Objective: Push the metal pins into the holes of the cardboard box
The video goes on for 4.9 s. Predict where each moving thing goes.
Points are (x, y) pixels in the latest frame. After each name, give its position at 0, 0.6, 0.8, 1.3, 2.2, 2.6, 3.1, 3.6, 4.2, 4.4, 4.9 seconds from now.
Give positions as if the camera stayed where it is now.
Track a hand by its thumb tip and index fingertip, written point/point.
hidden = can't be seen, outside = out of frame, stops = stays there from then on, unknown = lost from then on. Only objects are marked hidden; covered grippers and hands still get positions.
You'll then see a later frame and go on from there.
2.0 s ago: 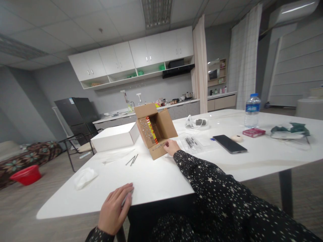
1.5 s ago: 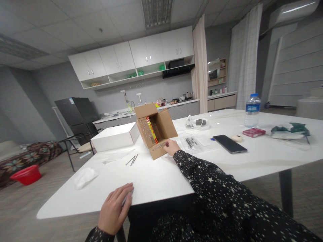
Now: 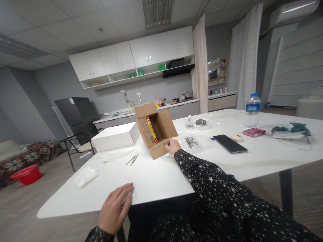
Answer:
thin metal pin: (164, 145) (163, 145) (163, 145) (163, 145) (161, 142) (162, 142) (162, 145) (165, 150) (168, 157) (168, 157) (166, 150)
right hand: (167, 146)/(167, 146) (167, 146)/(166, 146) (167, 146)/(166, 146) (166, 145)/(165, 145) (163, 142)/(162, 142) (164, 143)/(162, 143) (164, 148)/(161, 145) (164, 151)/(163, 148) (172, 158)/(171, 157) (172, 157)/(171, 157) (169, 150)/(168, 149)

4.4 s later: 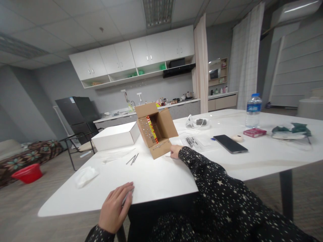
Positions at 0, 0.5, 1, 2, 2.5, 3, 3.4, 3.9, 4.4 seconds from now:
thin metal pin: (169, 157) (167, 150) (166, 143) (167, 141) (167, 140) (164, 141) stops
right hand: (173, 157)/(171, 157) (169, 150)/(169, 149) (169, 144)/(167, 144) (169, 141)/(168, 140) (170, 141)/(169, 140) (165, 142)/(164, 142) stops

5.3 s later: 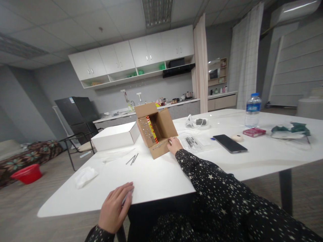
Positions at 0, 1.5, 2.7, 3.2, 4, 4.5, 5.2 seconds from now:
left hand: (131, 197)/(135, 186) (138, 177)/(138, 177) (157, 147)/(157, 140) (155, 149)/(156, 143) (158, 147)/(157, 144) (158, 147)/(158, 144) (155, 146)/(157, 141)

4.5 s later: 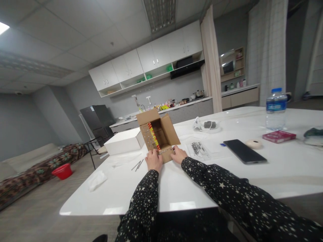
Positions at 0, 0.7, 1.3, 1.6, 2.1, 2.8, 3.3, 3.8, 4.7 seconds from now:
left hand: (159, 155)/(159, 152) (154, 155)/(156, 150) (164, 157)/(167, 154) (167, 159)/(171, 157) (170, 164)/(173, 161) (171, 167)/(175, 161) (169, 168)/(174, 165) stops

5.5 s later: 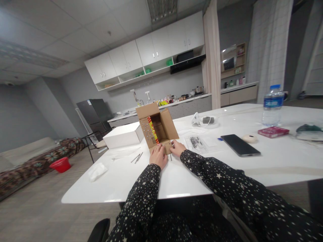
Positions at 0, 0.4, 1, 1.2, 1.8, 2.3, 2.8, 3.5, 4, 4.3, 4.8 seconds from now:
left hand: (165, 155)/(166, 147) (162, 153)/(163, 148) (160, 151)/(160, 148) (159, 151)/(159, 149) (157, 151)/(158, 149) (158, 152)/(159, 149) (157, 152)/(160, 147) (158, 151)/(160, 146) (159, 150)/(161, 146) (158, 148)/(159, 145) (159, 146)/(160, 145)

